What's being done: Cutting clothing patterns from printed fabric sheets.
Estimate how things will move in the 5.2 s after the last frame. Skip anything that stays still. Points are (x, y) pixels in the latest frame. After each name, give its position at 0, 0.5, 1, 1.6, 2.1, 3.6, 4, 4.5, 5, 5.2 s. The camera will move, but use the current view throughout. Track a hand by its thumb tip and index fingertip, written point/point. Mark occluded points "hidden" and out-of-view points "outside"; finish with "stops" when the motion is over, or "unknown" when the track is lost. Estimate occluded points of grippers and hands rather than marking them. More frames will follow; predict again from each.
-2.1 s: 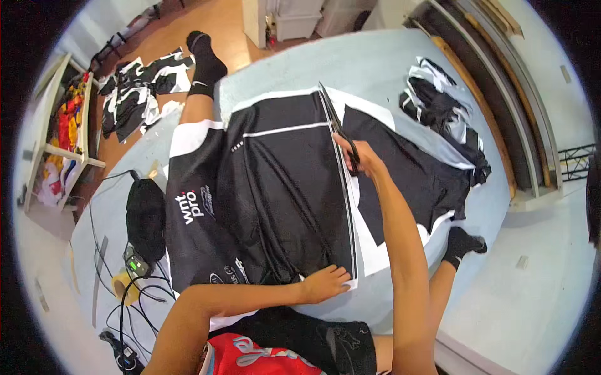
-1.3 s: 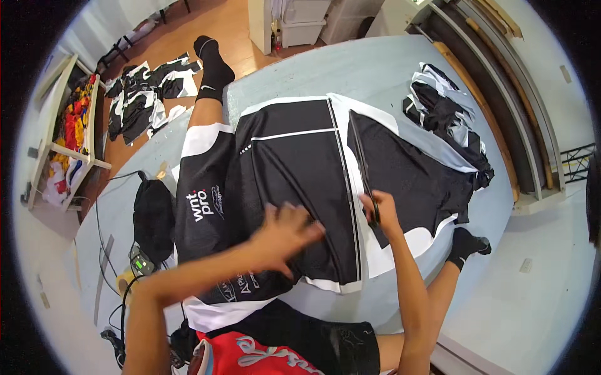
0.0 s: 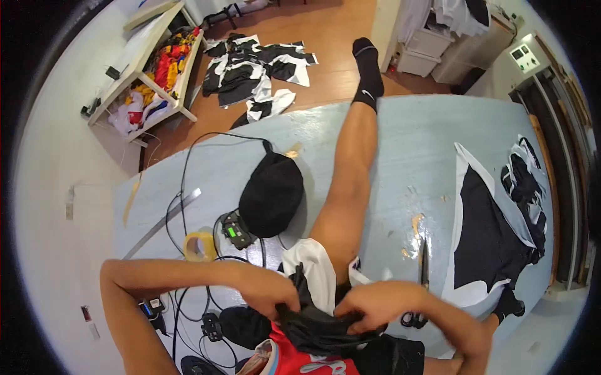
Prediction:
black-handled tailor's scissors: (423, 286) (423, 286) (423, 286) (423, 286) (423, 286) (423, 286) (419, 311) (411, 336) (405, 358) (406, 356)
black jersey panel with logos and white stripe: (319, 314) (232, 4) hidden hidden hidden hidden hidden hidden hidden hidden
plain black jersey panel with white border: (484, 239) (484, 239) (481, 243) (369, 237) (377, 252) (384, 233) stops
long black-and-white printed fabric sheet: (524, 192) (524, 192) (524, 192) (524, 192) (524, 192) (473, 226) stops
left hand: (266, 318)/(285, 314) (305, 86)/(305, 51) (460, 185)/(445, 164) (231, 131)/(244, 113) (451, 228)/(463, 209) (476, 174)/(483, 149) (430, 165)/(434, 143) (415, 160)/(421, 139) (447, 139)/(446, 134) (451, 132)/(451, 119)
right hand: (349, 326)/(343, 315) (312, 112)/(312, 92) (443, 288)/(448, 287) (222, 341)/(215, 322) (447, 286)/(454, 274) (463, 286)/(474, 283) (394, 320)/(406, 309) (402, 359)/(410, 353) outside (394, 374)/outside

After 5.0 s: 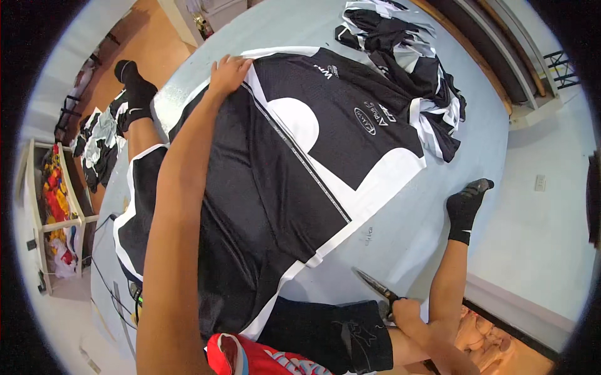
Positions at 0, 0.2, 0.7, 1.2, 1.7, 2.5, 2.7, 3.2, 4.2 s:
black-handled tailor's scissors: (385, 293) (385, 291) (388, 288) (396, 276) (382, 255) (373, 248) (368, 245) (359, 232) (334, 200)
plain black jersey panel with white border: (244, 206) (240, 209) (234, 201) (233, 193) (236, 196) (239, 191) (239, 194) (238, 196) (240, 199)
left hand: (249, 66)/(249, 61) (241, 57)/(237, 46) (224, 125)/(220, 93) (324, 244)/(335, 226) (340, 257)/(351, 229) (339, 251)/(347, 231) (339, 250)/(346, 232) (338, 252)/(347, 237) (341, 255)/(345, 244)
right hand: (392, 315)/(399, 313) (392, 311)/(402, 307) (402, 308)/(406, 298) (399, 304)/(403, 298) (385, 280)/(395, 276) (375, 273)/(390, 274) (374, 272)/(386, 273) (366, 259)/(378, 262) (343, 217)/(357, 228)

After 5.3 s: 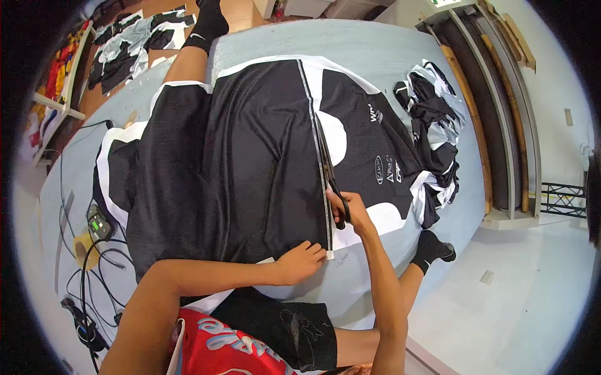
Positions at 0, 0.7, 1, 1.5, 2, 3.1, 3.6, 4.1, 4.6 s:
black-handled tailor's scissors: (329, 176) (327, 152) (326, 143) (324, 122) (318, 105) (324, 237) (323, 257) stops
plain black jersey panel with white border: (235, 173) (233, 172) (232, 174) (236, 171) (235, 168) (194, 184) (170, 271) hidden hidden
left hand: (308, 272)/(315, 262) (309, 273)/(317, 263) (309, 274)/(320, 262) (307, 274)/(320, 262) (306, 276)/(320, 263) (197, 248)/(196, 222) (162, 290)/(151, 219) unknown
right hand: (325, 191)/(332, 207) (322, 160)/(330, 181) (321, 150)/(330, 172) (320, 130)/(333, 151) (316, 110)/(325, 133) (296, 271)/(319, 256) (164, 276)/(154, 222) unknown

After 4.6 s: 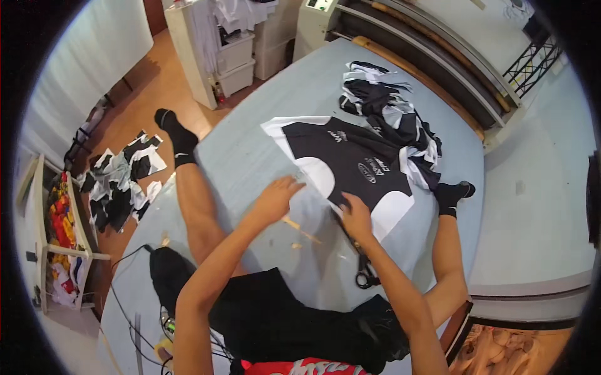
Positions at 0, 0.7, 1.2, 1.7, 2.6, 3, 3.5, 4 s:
long black-and-white printed fabric sheet: (352, 164) (299, 197) (271, 248) (279, 240) (281, 225) (279, 221) (292, 227) (293, 230)
left hand: (289, 199)/(298, 180) (182, 177)/(182, 175) (149, 220)/(151, 209) (362, 195)/(349, 183) (276, 125)/(271, 108) (264, 124)/(258, 121) (285, 131)/(286, 128) (261, 109)/(255, 93)
right hand: (335, 210)/(342, 193) (280, 292)/(277, 284) (281, 277)/(282, 266) (385, 227)/(385, 233) (358, 270)/(359, 271) (377, 177)/(388, 178) (410, 181)/(407, 180) (421, 192)/(424, 192)

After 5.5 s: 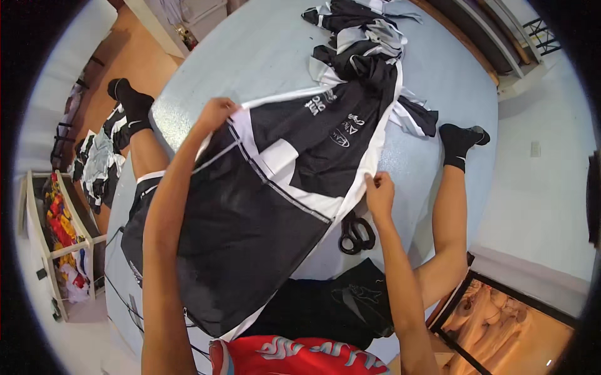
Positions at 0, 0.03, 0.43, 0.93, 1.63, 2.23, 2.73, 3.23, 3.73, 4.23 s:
black-handled tailor's scissors: (354, 232) (354, 232) (354, 232) (355, 224) (396, 256) (376, 241) (374, 235) (372, 235) (369, 231) (364, 229)
long black-and-white printed fabric sheet: (249, 220) (249, 221) (263, 188) (253, 185) (246, 182) (249, 191) (249, 192) (248, 192) (244, 196) (242, 194)
left hand: (239, 109)/(236, 112) (233, 101)/(231, 106) (230, 54)/(226, 54) (250, 90)/(240, 67) (318, 204)/(326, 186) (338, 243)/(344, 214) (338, 238)/(342, 211) stops
right hand: (362, 177)/(371, 176) (365, 176)/(370, 175) (391, 169)/(394, 155) (353, 233)/(351, 222) (406, 289)/(406, 277) (384, 271)/(389, 268) (380, 263)/(392, 262) (378, 263)/(392, 263) (374, 258)/(387, 259) (369, 257)/(383, 259)

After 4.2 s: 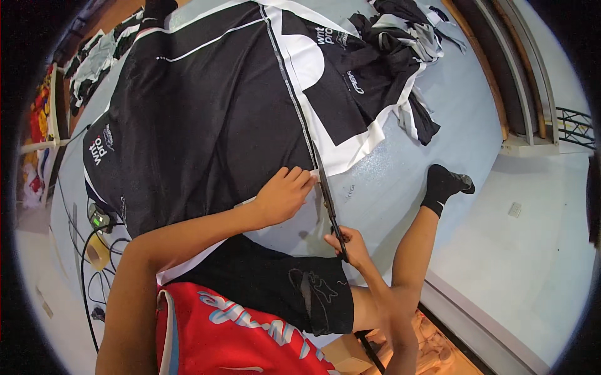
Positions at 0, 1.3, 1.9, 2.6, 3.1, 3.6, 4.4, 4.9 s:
black-handled tailor's scissors: (330, 204) (324, 171) (321, 153) (313, 127) (307, 110) (301, 92) (295, 77) (341, 123)
long black-and-white printed fabric sheet: (221, 122) (213, 121) (213, 123) (210, 124) (205, 120) (204, 120) (205, 120) (197, 131)
left hand: (303, 202)/(314, 178) (303, 201)/(309, 186) (301, 199)/(307, 189) (301, 207)/(307, 194) (299, 213)/(308, 196) (299, 215)/(302, 201) (301, 214)/(308, 200) (268, 163)/(269, 122)
right hand: (323, 237)/(336, 244) (319, 195)/(328, 207) (316, 174)/(328, 190) (307, 145)/(317, 162) (299, 126)/(314, 144) (294, 105)/(311, 124) (285, 81)/(303, 100) (334, 159)/(352, 154)

